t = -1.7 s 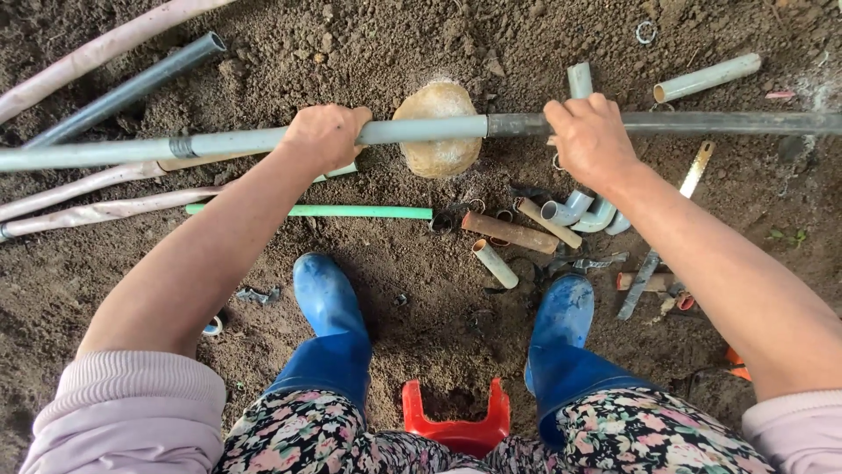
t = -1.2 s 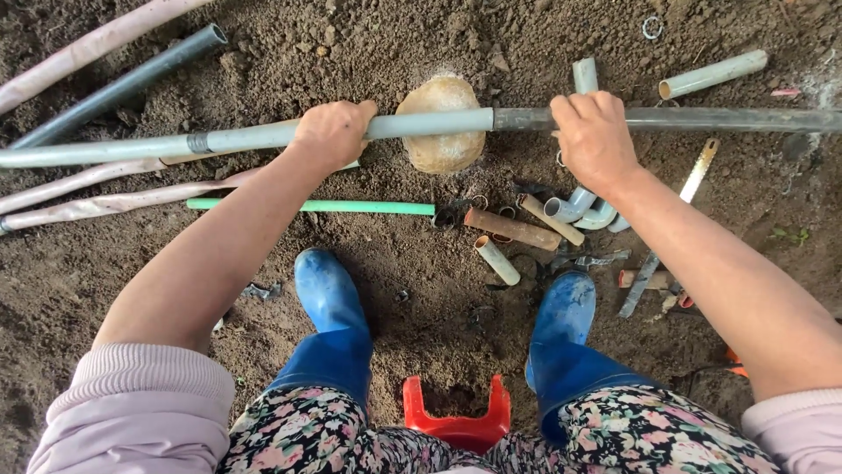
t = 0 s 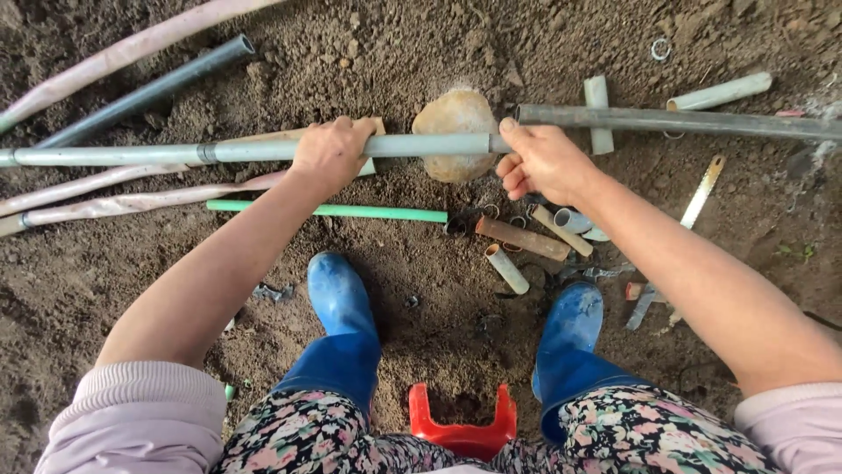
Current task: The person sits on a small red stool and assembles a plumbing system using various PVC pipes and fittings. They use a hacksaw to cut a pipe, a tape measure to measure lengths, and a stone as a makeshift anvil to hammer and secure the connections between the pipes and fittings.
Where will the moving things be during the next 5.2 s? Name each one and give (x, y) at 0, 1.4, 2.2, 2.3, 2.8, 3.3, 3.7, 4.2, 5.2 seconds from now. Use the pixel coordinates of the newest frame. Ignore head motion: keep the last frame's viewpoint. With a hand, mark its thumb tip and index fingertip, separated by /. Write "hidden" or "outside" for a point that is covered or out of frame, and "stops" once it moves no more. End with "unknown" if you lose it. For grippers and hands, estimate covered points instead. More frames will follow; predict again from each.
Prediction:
long light blue pipe with black band: (217, 153) (239, 142) (229, 143) stops
dark grey pipe: (704, 122) (704, 122) (704, 122) (704, 122) (704, 121) (712, 156) (707, 165) (702, 170) (693, 182)
grey-blue elbow fitting: (572, 220) (576, 216) (511, 149) (483, 151) (452, 144) (478, 162) (476, 177) stops
short light grey pipe stub: (503, 142) (569, 147) stops
left hand: (365, 155)/(368, 134) (386, 163)/(383, 109) (470, 189)/(460, 145) (500, 196)/(488, 129) (476, 169)/(456, 130) (495, 172)/(488, 149) (494, 149)/(490, 154) (490, 154)/(486, 157) (494, 203)/(494, 160)
right hand: (501, 120)/(501, 142) (585, 232)/(586, 217) (490, 167)/(506, 157) (468, 165)/(476, 158) (558, 141)/(557, 108) (555, 163)/(547, 139) (551, 176)/(544, 151) (541, 184)/(533, 154) (534, 200)/(539, 183)

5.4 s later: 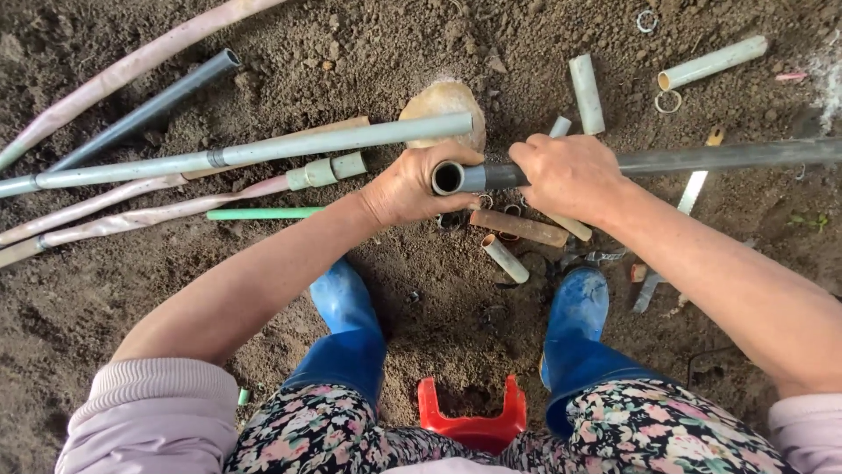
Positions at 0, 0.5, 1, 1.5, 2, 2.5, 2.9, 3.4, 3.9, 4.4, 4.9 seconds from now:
dark grey pipe: (684, 159) (686, 155) (679, 166) (693, 180) (623, 143) (663, 155) (571, 139) (578, 162) (558, 240) (369, 142) (255, 133)
grey-blue elbow fitting: (457, 178) (454, 170) (431, 179) (399, 192) (351, 156) (345, 170) (339, 193) (306, 204) stops
left hand: (480, 207)/(482, 161) (478, 201)/(473, 158) (442, 197)/(442, 166) (416, 215)/(422, 190) (369, 173)/(361, 147) (366, 172)/(349, 167) (354, 198)/(373, 129) (421, 184)/(371, 150) (391, 234)/(322, 226) (331, 179)/(287, 119) (282, 150)/(203, 100)
right hand: (522, 188)/(528, 173) (519, 176)/(524, 174) (670, 70)/(663, 111) outside (839, 84)/(831, 99) outside (807, 95)/(830, 96) (760, 56)/(768, 80) (749, 149)/(723, 159) (765, 62)/(759, 1) (748, 30)/outside

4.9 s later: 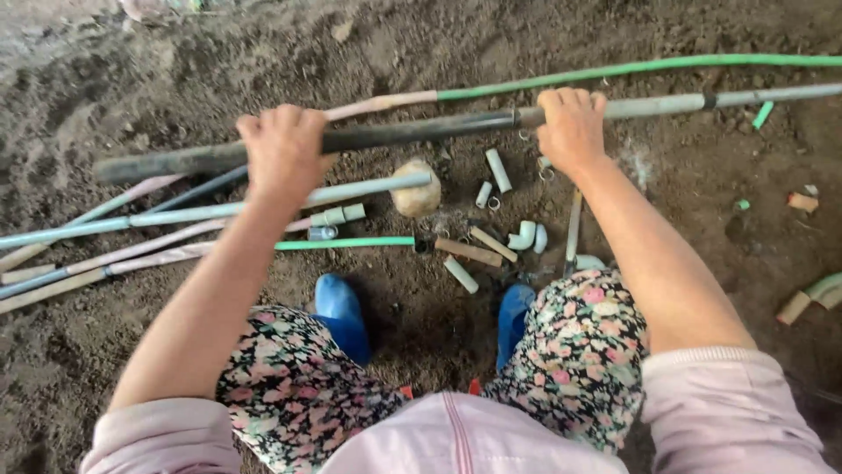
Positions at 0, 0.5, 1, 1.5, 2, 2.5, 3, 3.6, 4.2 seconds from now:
dark grey pipe: (335, 140) (225, 162) (216, 185) (111, 191) (130, 245) (231, 227) (294, 230) stops
long grey-green jointed pipe: (708, 101) (669, 120) (666, 127) (616, 136) (610, 134) (607, 132) (631, 137) (627, 140) (593, 135)
left hand: (338, 159)/(314, 132) (396, 141)/(398, 134) (387, 174)/(371, 159) (266, 185)/(274, 182) (176, 243)/(171, 225) (302, 221)/(288, 204) (429, 180)/(428, 150) (403, 173)/(380, 160) (397, 171)/(400, 133)
right hand: (544, 126)/(544, 105) (489, 135)/(497, 129) (517, 143)/(506, 150) (524, 151)/(528, 147) (523, 148)/(530, 139) (521, 149)/(531, 135) (513, 157)/(522, 147) (503, 167)/(515, 144) (512, 150)/(513, 146)

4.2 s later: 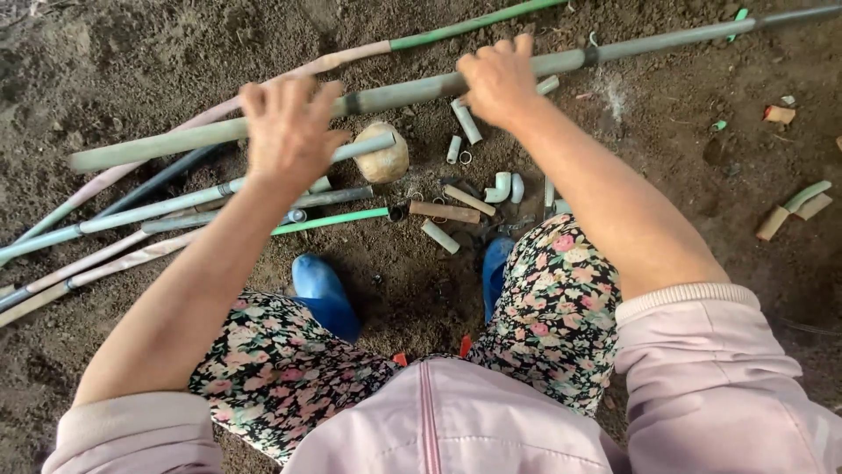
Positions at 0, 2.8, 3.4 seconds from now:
long grey-green jointed pipe: (553, 63) (361, 125) (367, 128)
left hand: (345, 133)/(339, 88) (338, 141)/(320, 137) (354, 156)/(339, 129)
right hand: (469, 93)/(470, 89) (428, 119)/(408, 101) (421, 132)/(412, 116)

